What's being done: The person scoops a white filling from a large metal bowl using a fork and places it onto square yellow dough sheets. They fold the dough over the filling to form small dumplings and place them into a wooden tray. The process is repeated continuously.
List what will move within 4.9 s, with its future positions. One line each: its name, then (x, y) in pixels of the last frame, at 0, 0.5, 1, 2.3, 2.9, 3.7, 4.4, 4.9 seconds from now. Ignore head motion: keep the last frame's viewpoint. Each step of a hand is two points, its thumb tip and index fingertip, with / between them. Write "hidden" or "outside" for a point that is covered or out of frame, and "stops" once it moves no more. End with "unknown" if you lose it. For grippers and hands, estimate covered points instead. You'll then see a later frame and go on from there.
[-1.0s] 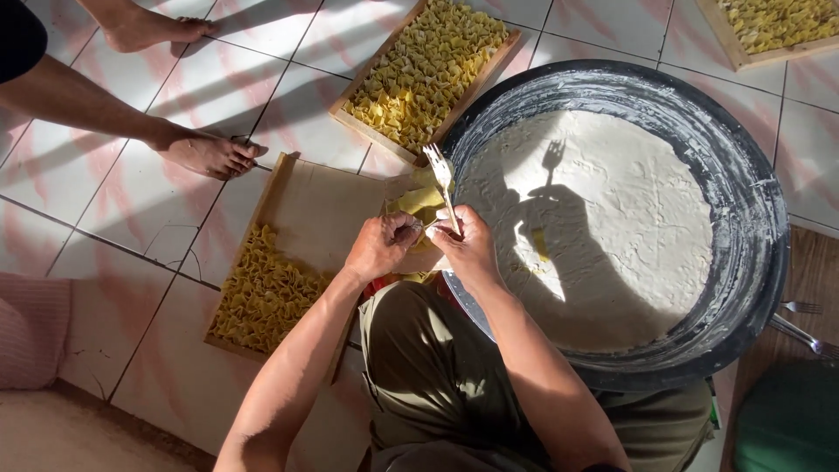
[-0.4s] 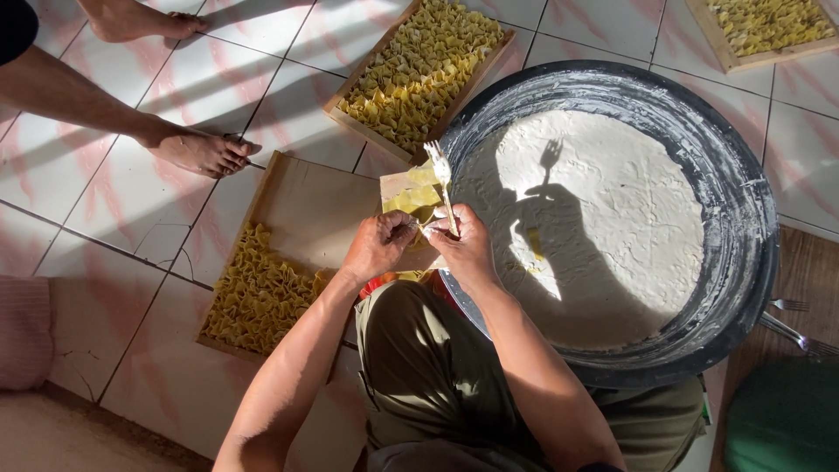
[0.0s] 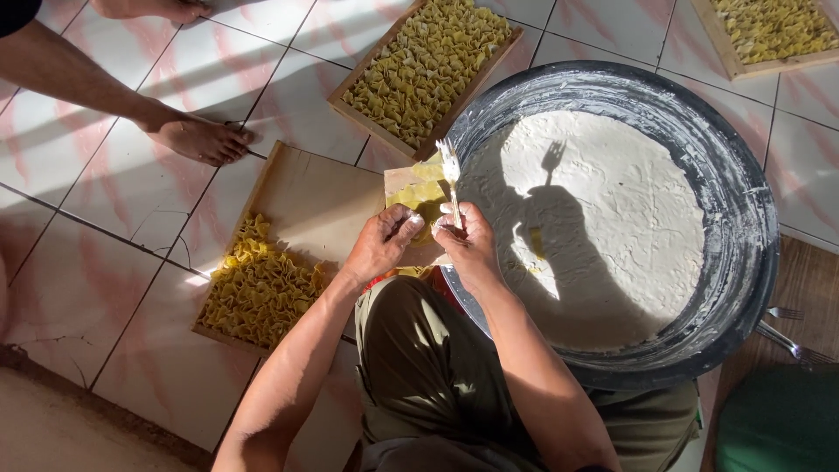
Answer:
metal fork: (452, 182) (457, 183) (464, 186) (542, 326) (539, 329) (555, 267) (589, 286) (606, 276)
square yellow dough sheet: (422, 210) (415, 217) (378, 203) (460, 234) (451, 243) (514, 243) (534, 281) (538, 284)
left hand: (418, 220)/(420, 226) (397, 206)/(400, 212) (346, 194)/(358, 192) (450, 211)/(448, 212) (449, 217)/(454, 229) (487, 222)/(498, 228) (529, 255)/(535, 260) (535, 308)/(529, 270)
right hand: (432, 228)/(443, 205) (445, 232)/(450, 208) (458, 235)/(459, 214) (576, 344)/(551, 342) (575, 337)/(558, 332) (577, 317)/(574, 294) (554, 290)/(560, 282) (563, 292)/(572, 282)

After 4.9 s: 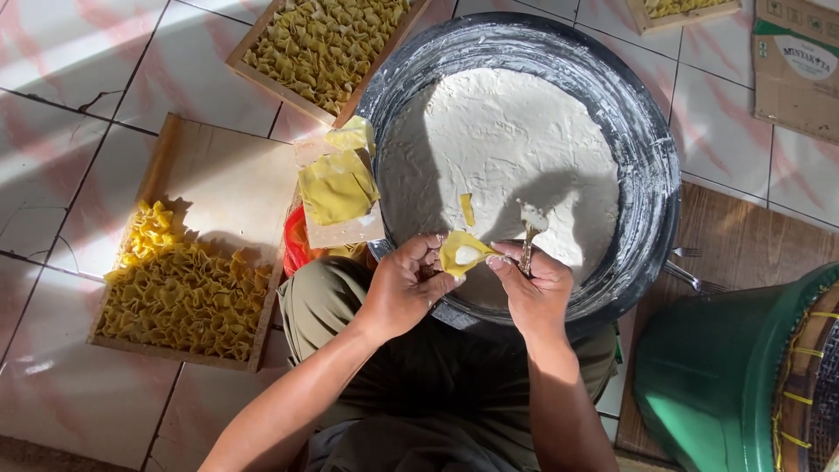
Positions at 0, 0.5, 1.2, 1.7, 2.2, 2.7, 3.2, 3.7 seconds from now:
metal fork: (528, 237) (513, 262) (388, 217) (248, 210) (227, 184) (223, 183) (230, 190) (331, 177)
square yellow dough sheet: (464, 253) (468, 261) (348, 275) (229, 239) (155, 216) (156, 218) hidden hidden
left hand: (462, 278)/(455, 239) (455, 268)/(461, 257) (321, 278)/(322, 260) (214, 286)/(224, 283) (171, 222)/(170, 220) (177, 231)/(174, 231) (161, 226)/(157, 204) (271, 177)/(264, 173)
right hand: (489, 258)/(498, 246) (479, 266)/(482, 258) (375, 262)/(379, 230) (255, 245)/(247, 229) (243, 214)/(229, 210) (238, 214)/(226, 212) (242, 216)/(228, 216) (335, 213)/(313, 205)

